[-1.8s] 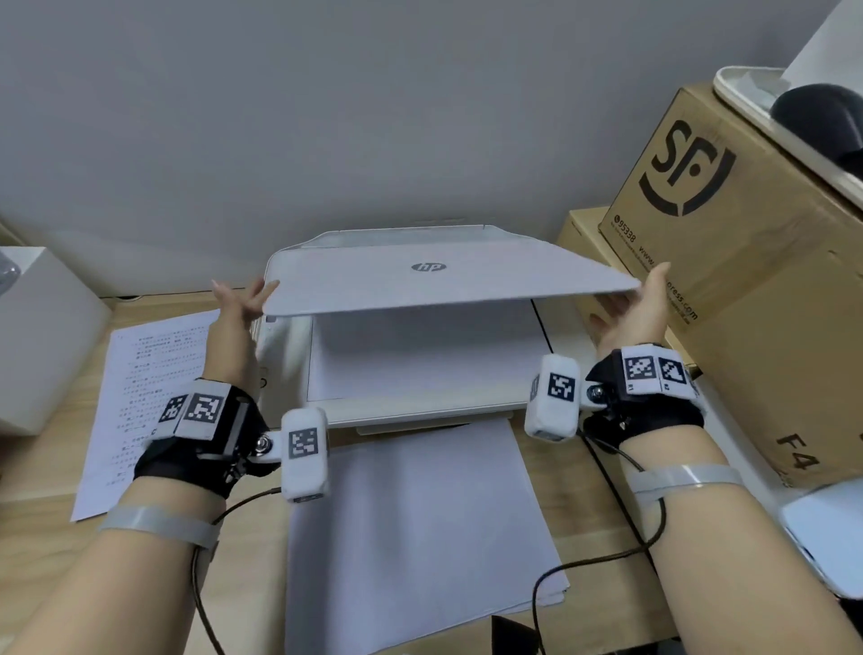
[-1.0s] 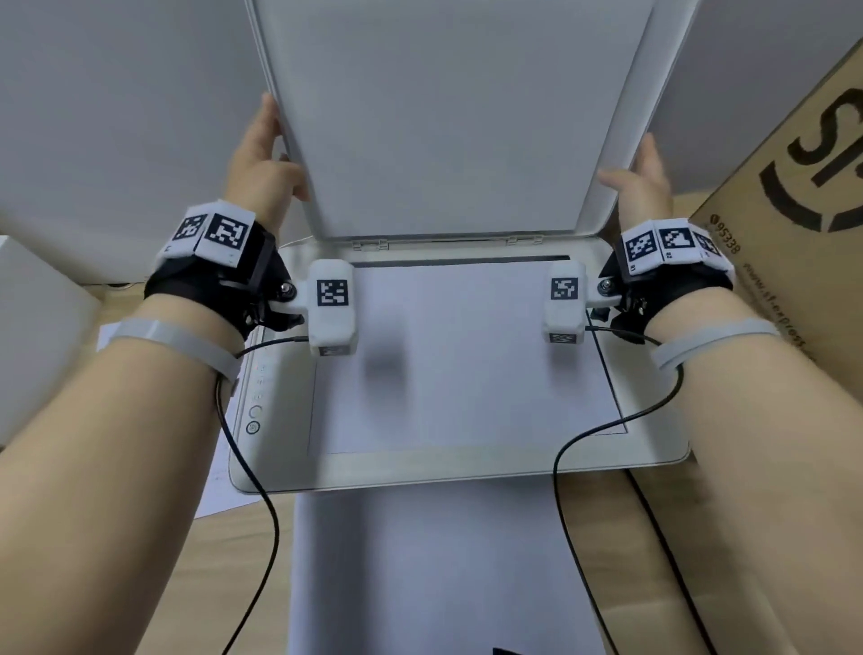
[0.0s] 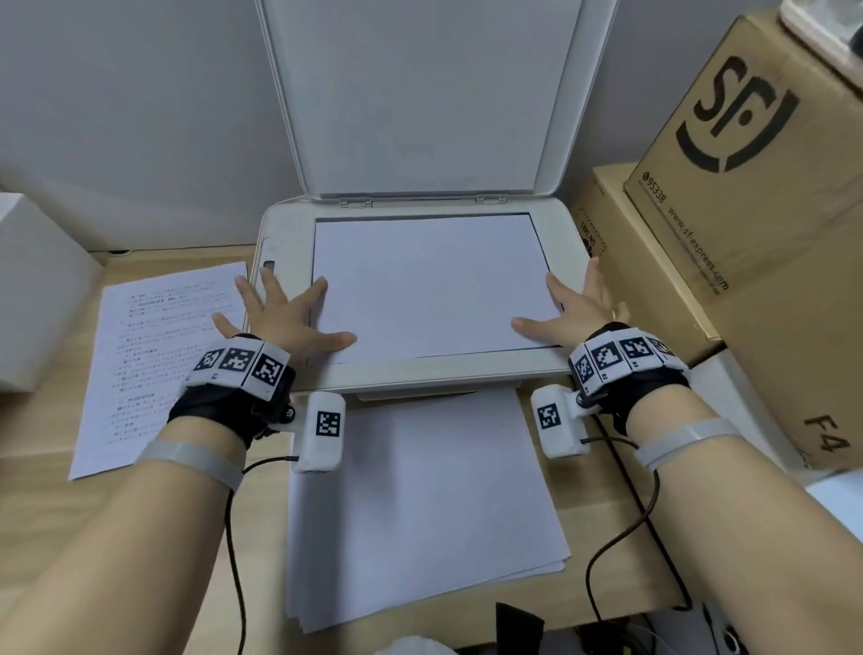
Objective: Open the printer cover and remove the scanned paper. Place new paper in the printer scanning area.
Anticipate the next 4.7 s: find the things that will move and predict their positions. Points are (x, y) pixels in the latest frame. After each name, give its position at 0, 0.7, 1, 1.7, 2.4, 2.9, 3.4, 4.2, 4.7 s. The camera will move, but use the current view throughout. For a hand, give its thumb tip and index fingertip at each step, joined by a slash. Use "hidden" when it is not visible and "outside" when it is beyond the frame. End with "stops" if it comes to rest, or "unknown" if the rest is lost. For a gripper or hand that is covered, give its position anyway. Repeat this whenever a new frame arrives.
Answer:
white paper sheet: (431, 286) (429, 290) (429, 271) (417, 458) (416, 493) stops
sheet with fine printed text: (159, 358) (159, 358) (159, 358) (159, 358) (159, 358) (159, 358) (159, 358) (123, 348) (204, 254)
left hand: (352, 337)/(321, 278) (352, 334)/(318, 275) (341, 282)/(278, 253) (301, 474)/(311, 483) (309, 511)/(281, 512) (138, 465)/(116, 458) (96, 443)/(83, 436) (50, 385)/(38, 404) (80, 311)/(60, 295)
right hand: (512, 320)/(548, 275) (517, 310)/(519, 310) (537, 303)/(540, 284) (521, 465)/(539, 484) (508, 475)/(522, 446) (284, 457)/(277, 445) (222, 432)/(229, 391) (130, 439)/(147, 383) (276, 258)/(274, 255)

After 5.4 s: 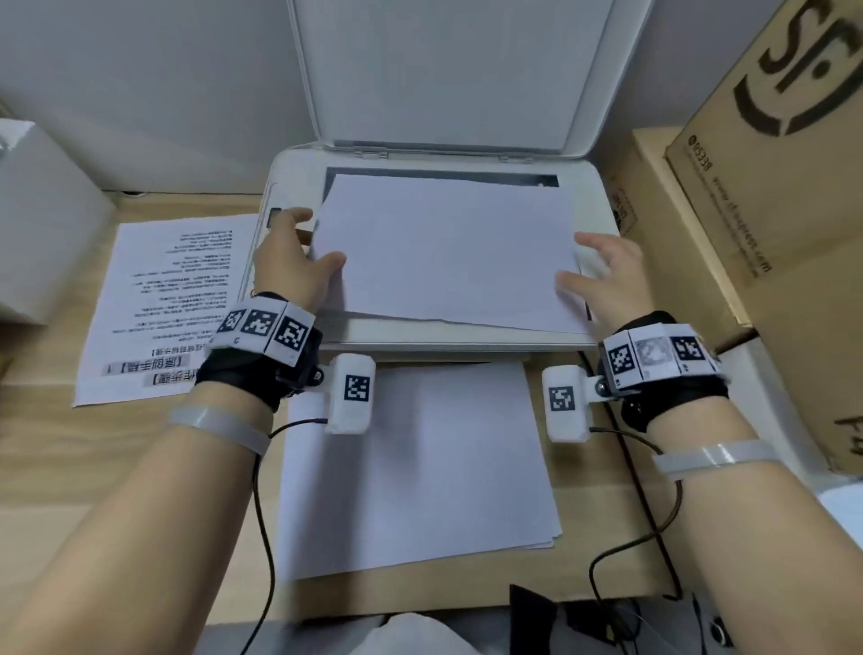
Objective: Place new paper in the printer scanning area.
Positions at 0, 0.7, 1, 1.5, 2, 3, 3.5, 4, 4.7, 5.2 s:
sheet with fine printed text: (452, 250) (444, 245) (445, 247) (444, 246) (441, 247) (436, 247) (447, 243) (464, 201) (425, 252) (433, 246)
left hand: (341, 248)/(306, 209) (321, 288)/(318, 243) (320, 294)/(318, 245) (331, 302)/(324, 248) (326, 301)/(325, 254) stops
right hand: (558, 271)/(570, 235) (546, 290)/(548, 256) (539, 303)/(553, 259) (538, 305)/(553, 257) (536, 309)/(554, 260) (516, 308)/(540, 275) (363, 266)/(366, 251) (360, 208)/(379, 196) (377, 192)/(400, 192) (507, 241)/(530, 238)

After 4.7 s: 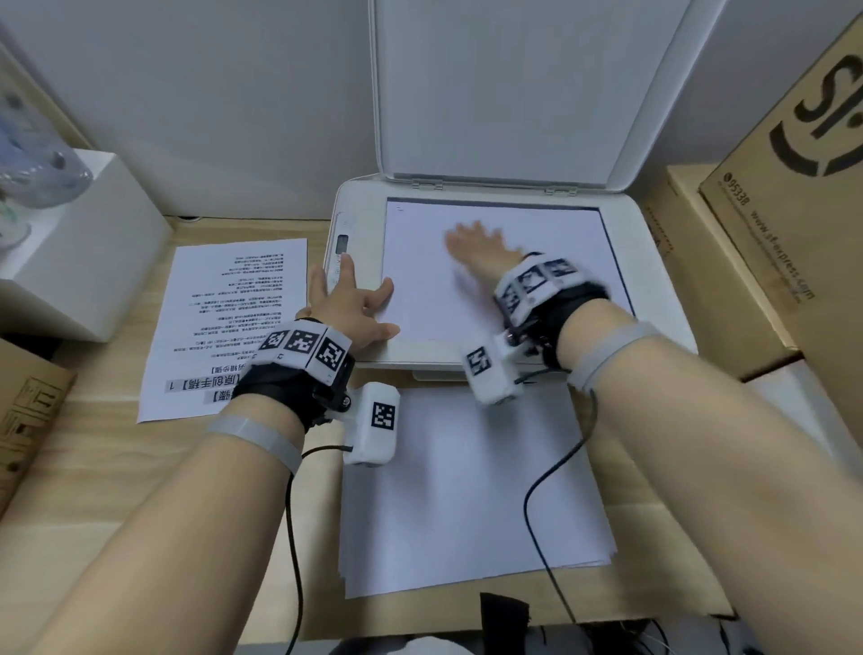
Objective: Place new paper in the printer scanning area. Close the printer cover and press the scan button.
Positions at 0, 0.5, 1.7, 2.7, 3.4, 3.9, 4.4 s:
white HP printer cover: (526, 70) (526, 70) (526, 70) (530, 54) (529, 221) (506, 270) (504, 268)
left hand: (394, 323)/(388, 276) (394, 323)/(389, 279) (394, 308)/(383, 285) (385, 48)/(343, 38) (363, 203)/(393, 212) (428, 316)/(371, 269) (429, 318)/(382, 256)
right hand: (447, 222)/(460, 222) (564, 268)/(580, 265) (571, 290)/(584, 281) (650, 50)/(700, 77) (708, 226)/(722, 226) (634, 306)/(654, 292) (625, 306)/(636, 283)

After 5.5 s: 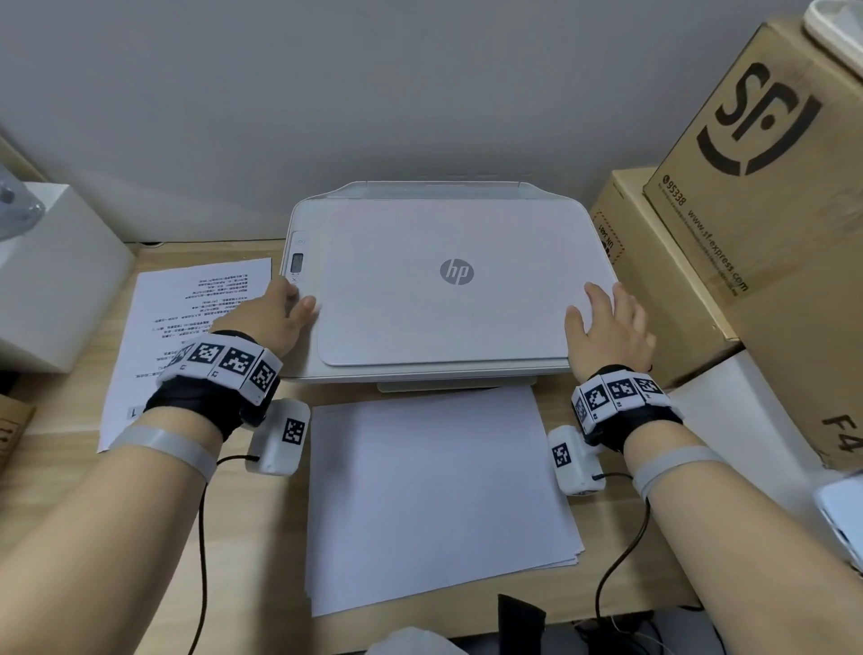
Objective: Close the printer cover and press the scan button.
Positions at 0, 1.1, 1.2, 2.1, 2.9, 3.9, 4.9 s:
left hand: (310, 297)/(289, 297) (359, 319)/(322, 325) (355, 319)/(317, 319) (366, 318)/(291, 305) (361, 318)/(286, 307) (351, 315)/(280, 311) (351, 316)/(297, 285)
right hand: (575, 309)/(591, 284) (560, 297)/(613, 270) (559, 299)/(612, 270) (559, 297)/(613, 271) (560, 297)/(612, 270) (559, 297)/(611, 269) (573, 308)/(617, 287)

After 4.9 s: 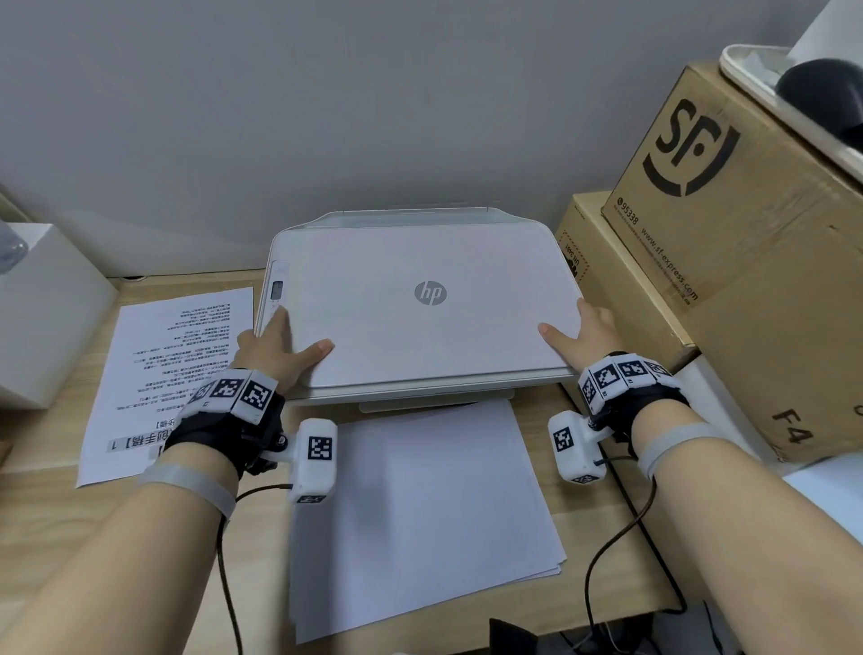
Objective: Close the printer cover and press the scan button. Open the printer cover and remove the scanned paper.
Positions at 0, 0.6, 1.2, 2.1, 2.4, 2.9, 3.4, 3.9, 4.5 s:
white HP printer cover: (430, 298) (431, 292) (437, 175) (425, 114) (423, 123) stops
sheet with fine printed text: hidden hidden (428, 303) (428, 303) (428, 303) (428, 303) (430, 303) (454, 308) (441, 291)
left hand: (330, 340)/(277, 312) (325, 313)/(294, 305) (266, 206)/(284, 185) (320, 185)/(289, 142) (339, 273)/(320, 229) (360, 340)/(339, 298) (358, 339)/(336, 293) (365, 336)/(332, 293) (328, 323)/(324, 315)
right hand: (540, 323)/(581, 301) (559, 304)/(574, 308) (609, 191)/(588, 179) (534, 175)/(562, 165) (525, 247)/(545, 232) (499, 331)/(525, 289) (515, 305)/(552, 279) (556, 318)/(558, 310) (559, 305)/(560, 317)

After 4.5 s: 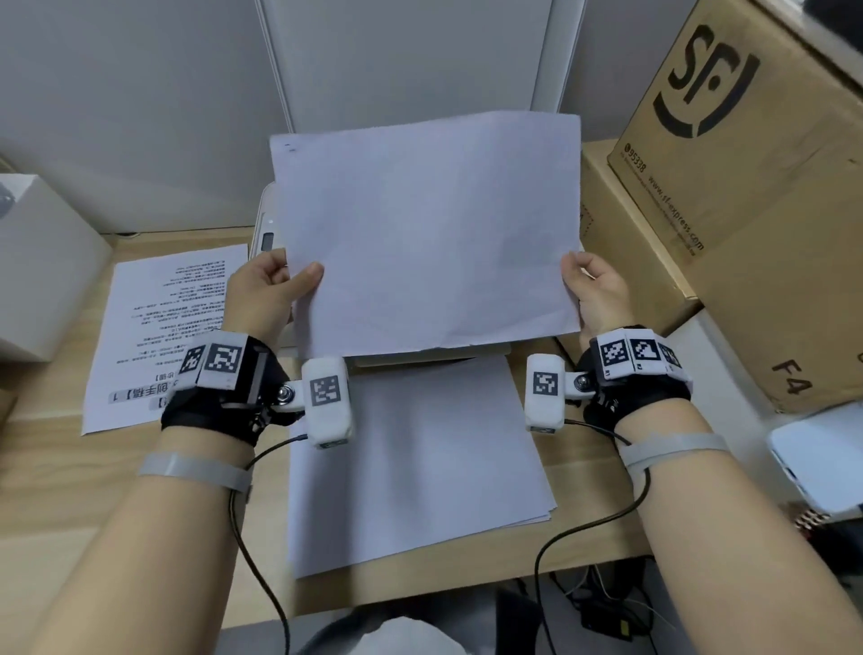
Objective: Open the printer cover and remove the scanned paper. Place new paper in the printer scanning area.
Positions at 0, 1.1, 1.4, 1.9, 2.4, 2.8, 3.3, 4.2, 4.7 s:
sheet with fine printed text: (434, 236) (413, 422) (416, 443) stops
printed sheet with bold headings: (162, 328) (162, 328) (162, 328) (162, 328) (162, 328) (169, 326) (151, 318) (303, 159) (432, 247)
left hand: (318, 270)/(314, 261) (302, 464)/(313, 468) (309, 462)/(305, 476) (317, 467)/(294, 464) (147, 425)/(136, 411) (117, 389)/(100, 392) (91, 356)/(86, 368) (161, 254)/(145, 228) (328, 260)/(300, 241)
right hand: (558, 252)/(559, 264) (517, 434)/(530, 439) (511, 447)/(532, 456) (494, 434)/(509, 427) (268, 410)/(266, 401) (230, 390)/(222, 369) (168, 410)/(192, 355) (367, 183)/(372, 160) (525, 270)/(551, 208)

